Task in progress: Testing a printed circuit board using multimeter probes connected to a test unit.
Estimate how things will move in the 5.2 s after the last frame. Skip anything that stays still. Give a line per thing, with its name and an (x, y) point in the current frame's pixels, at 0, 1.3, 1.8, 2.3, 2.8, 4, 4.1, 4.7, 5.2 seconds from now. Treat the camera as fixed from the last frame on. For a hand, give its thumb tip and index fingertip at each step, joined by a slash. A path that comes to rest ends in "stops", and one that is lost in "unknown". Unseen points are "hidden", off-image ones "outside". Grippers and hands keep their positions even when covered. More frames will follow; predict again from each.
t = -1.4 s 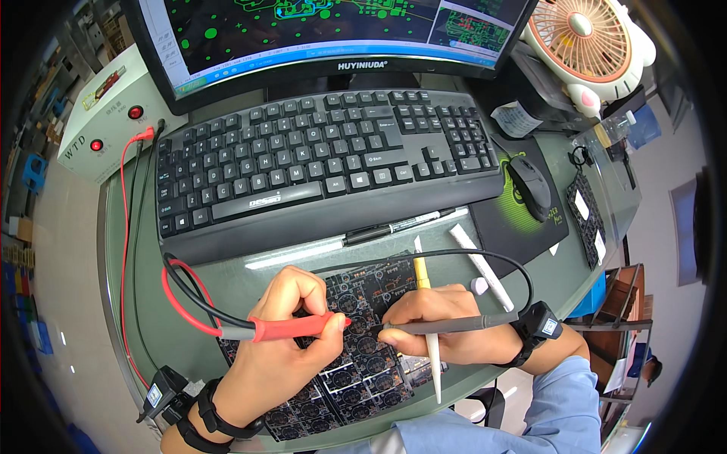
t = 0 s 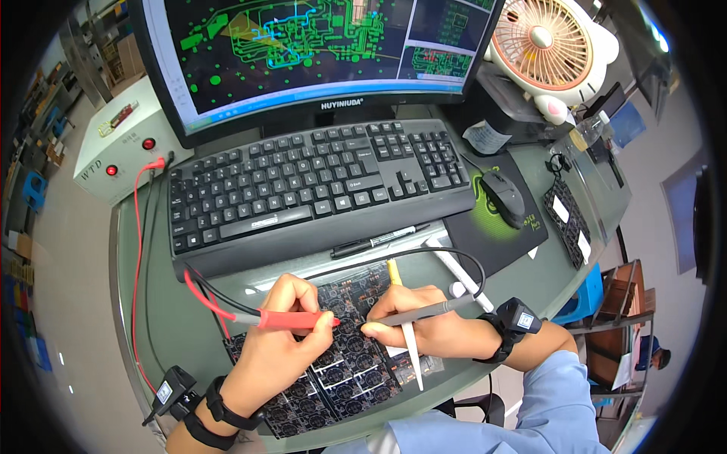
red test probe: (291, 321) (289, 331) (288, 332) (289, 330) (289, 330) (288, 305) (286, 304) (220, 280) (153, 288)
gray test probe: (418, 313) (427, 320) (424, 319) (425, 318) (424, 318) (274, 264) (273, 263) (185, 244) (128, 267)
white and yellow craft knife: (408, 329) (413, 330) (411, 331) (411, 330) (410, 330) (449, 221) (452, 219) (381, 360) (498, 286)
black circuit board panel with white labels: (321, 358) (321, 358) (321, 358) (321, 358) (321, 358) (321, 358) (321, 358) (319, 351) (382, 210)
left hand: (331, 319)/(308, 312) (332, 324)/(308, 318) (323, 327)/(309, 316) (330, 325)/(310, 318) (325, 326)/(310, 317) (323, 308)/(318, 299) (323, 307)/(318, 299) (250, 268)/(257, 275) (139, 254)/(166, 279)
right hand: (363, 334)/(381, 322) (368, 339)/(388, 327) (367, 338)/(389, 325) (366, 336)/(388, 325) (366, 336)/(388, 325) (434, 202)/(436, 203) (436, 201)/(438, 203) (363, 371)/(357, 340) (454, 266)/(443, 259)

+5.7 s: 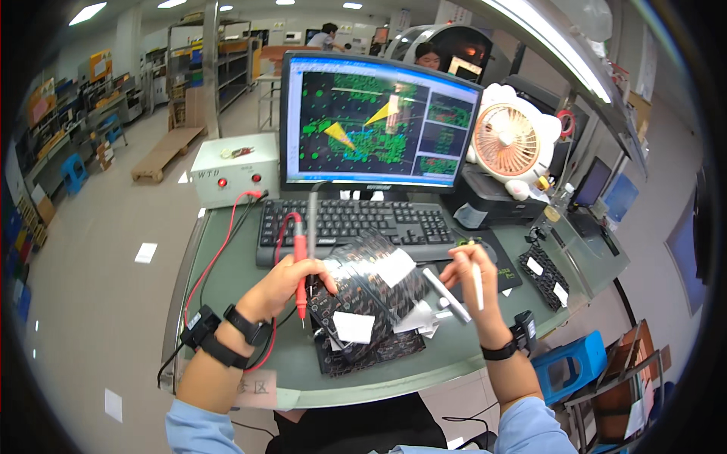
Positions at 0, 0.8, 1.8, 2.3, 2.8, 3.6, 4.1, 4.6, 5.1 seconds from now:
red test probe: (300, 270) (322, 316) (304, 294) (296, 280) (293, 266) (315, 296) stops
gray test probe: (311, 233) (354, 291) (328, 260) (307, 250) (292, 233) (305, 272) stops
white and yellow craft knife: (476, 276) (420, 322) (452, 302) (430, 342) (446, 265) (466, 239) (446, 226) stops
black circuit board panel with white labels: (366, 293) (371, 316) (371, 317) (365, 326) stops
left hand: (321, 264)/(334, 283) (337, 332)/(322, 350) (327, 301)/(324, 323) (311, 280)/(316, 297) (314, 256)/(314, 276) (335, 297)/(334, 299) stops
right hand: (457, 254)/(448, 253) (394, 337)/(389, 335) (424, 302)/(425, 293) (414, 358)/(420, 332) (425, 262)/(434, 257) (451, 224)/(448, 223) (435, 215)/(436, 214) stops

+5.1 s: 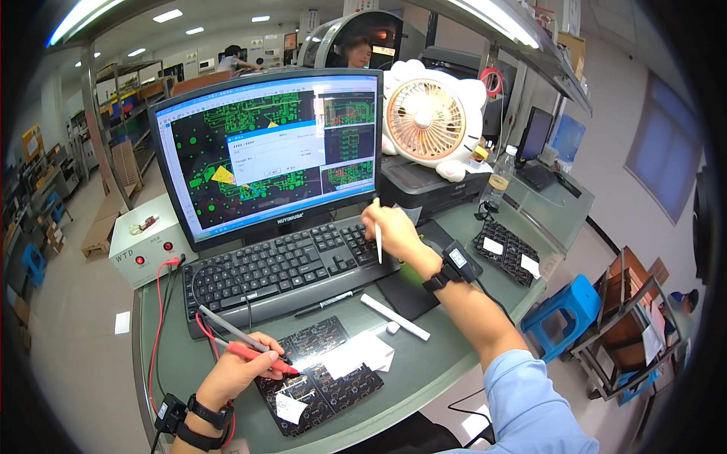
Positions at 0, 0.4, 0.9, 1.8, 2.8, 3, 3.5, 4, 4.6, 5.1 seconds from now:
red test probe: (257, 356) (256, 356) (260, 355) (247, 318) (251, 327) (245, 334) (237, 363) (242, 365) (248, 368) (255, 368)
gray test probe: (237, 333) (236, 332) (240, 330) (225, 292) (232, 297) (227, 303) (221, 327) (228, 329) (235, 332) (244, 330)
white and yellow craft knife: (378, 232) (373, 234) (398, 257) (359, 320) (360, 321) (358, 317) (370, 314) (374, 312) (364, 349) (355, 357)
left hand: (276, 352)/(278, 352) (275, 352)/(277, 352) (277, 350)/(283, 352) (248, 299)/(271, 307) (255, 306)/(279, 315) (249, 310)/(275, 326) (247, 346)/(269, 358) (256, 350)/(275, 363) (263, 353)/(282, 366) (268, 353)/(286, 365)
right hand: (363, 226)/(365, 226) (362, 231)/(361, 230) (387, 245)/(387, 239) (342, 343)/(336, 309) (345, 341)/(336, 317) (345, 337)/(337, 315) (351, 334)/(344, 309) (355, 335)/(348, 312) (351, 380)/(336, 346) (347, 364)/(339, 361)

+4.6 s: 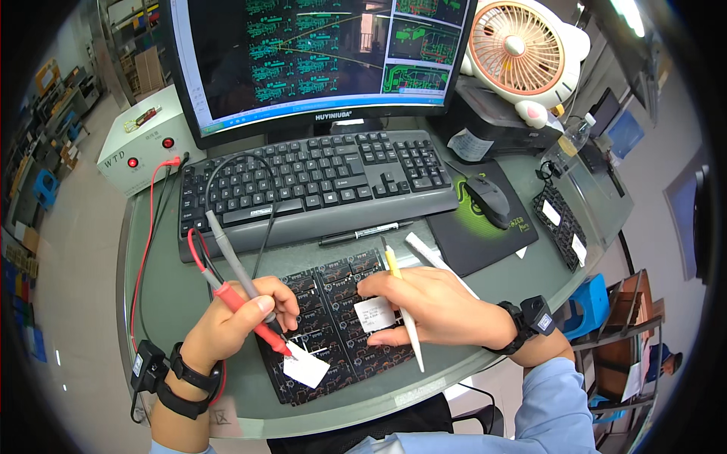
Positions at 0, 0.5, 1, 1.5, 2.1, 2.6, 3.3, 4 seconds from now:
red test probe: (247, 316) (257, 316) (258, 315) (258, 314) (259, 316) (244, 309) (218, 305) hidden
gray test probe: (235, 263) (248, 261) (249, 260) (249, 259) (249, 261) (232, 256) (192, 257) hidden
white and yellow craft knife: (406, 309) (388, 314) (391, 299) (393, 295) (385, 312) (410, 295) (412, 278) (409, 284)
left hand: (270, 298)/(292, 313) (277, 298)/(298, 313) (280, 299)/(297, 315) (281, 297)/(296, 315) (281, 299)/(296, 316) (264, 289)/(285, 310) (219, 279)/(251, 301) unknown
right hand: (379, 347)/(371, 298) (375, 320)/(368, 316) (378, 303)/(366, 298) (382, 304)/(373, 304) (376, 349)/(355, 312) (391, 328)/(391, 292) (380, 295)/(387, 274) (380, 293)/(381, 275)

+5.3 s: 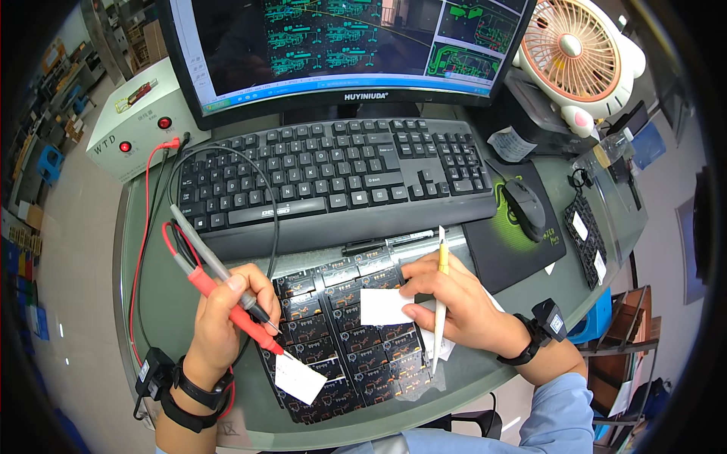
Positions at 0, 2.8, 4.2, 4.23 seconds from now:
red test probe: (229, 306) (231, 303) (168, 277) (168, 276)
white and yellow craft knife: (441, 304) (442, 301) (313, 246) (305, 240)
black circuit board panel with white labels: (343, 335) (344, 334) (226, 258) (228, 257)
left hand: (235, 271)/(262, 307) (235, 268)/(264, 306) (147, 224)/(163, 255) (150, 224)/(165, 255)
right hand: (406, 312)/(408, 291) (408, 312)/(409, 291) (274, 242)/(261, 218) (264, 238)/(248, 210)

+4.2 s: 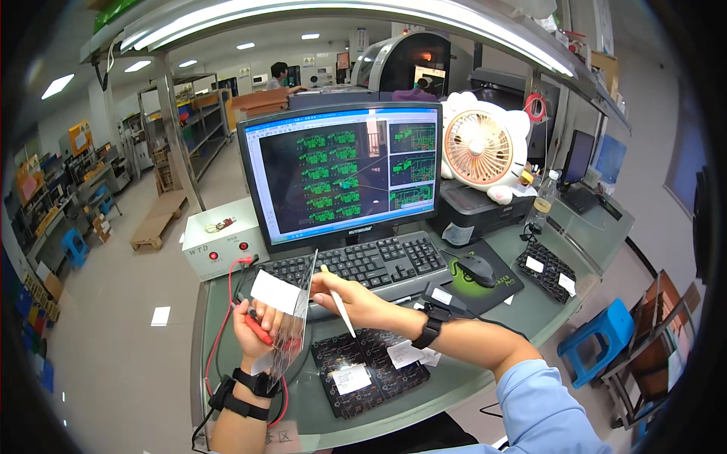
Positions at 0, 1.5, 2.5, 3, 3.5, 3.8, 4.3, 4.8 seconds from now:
red test probe: (254, 328) (306, 334) (321, 355) (324, 349) stops
gray test probe: hidden (291, 314) (305, 338) (309, 332) stops
white and yellow craft knife: (338, 301) (387, 320) (497, 272) (490, 269) (485, 275) (483, 275) (483, 274) (427, 306)
black circuit board panel with white labels: (294, 318) (375, 363) stops
left hand: (245, 298)/(255, 314) (315, 317)/(322, 327) (347, 355)/(340, 346) stops
right hand: (318, 301)/(309, 288) (371, 332)/(370, 321) (481, 271)/(482, 255) (477, 274)/(476, 252) (476, 279)/(476, 263) (472, 279)/(473, 263) (473, 280)/(474, 264) (406, 302)/(400, 293)

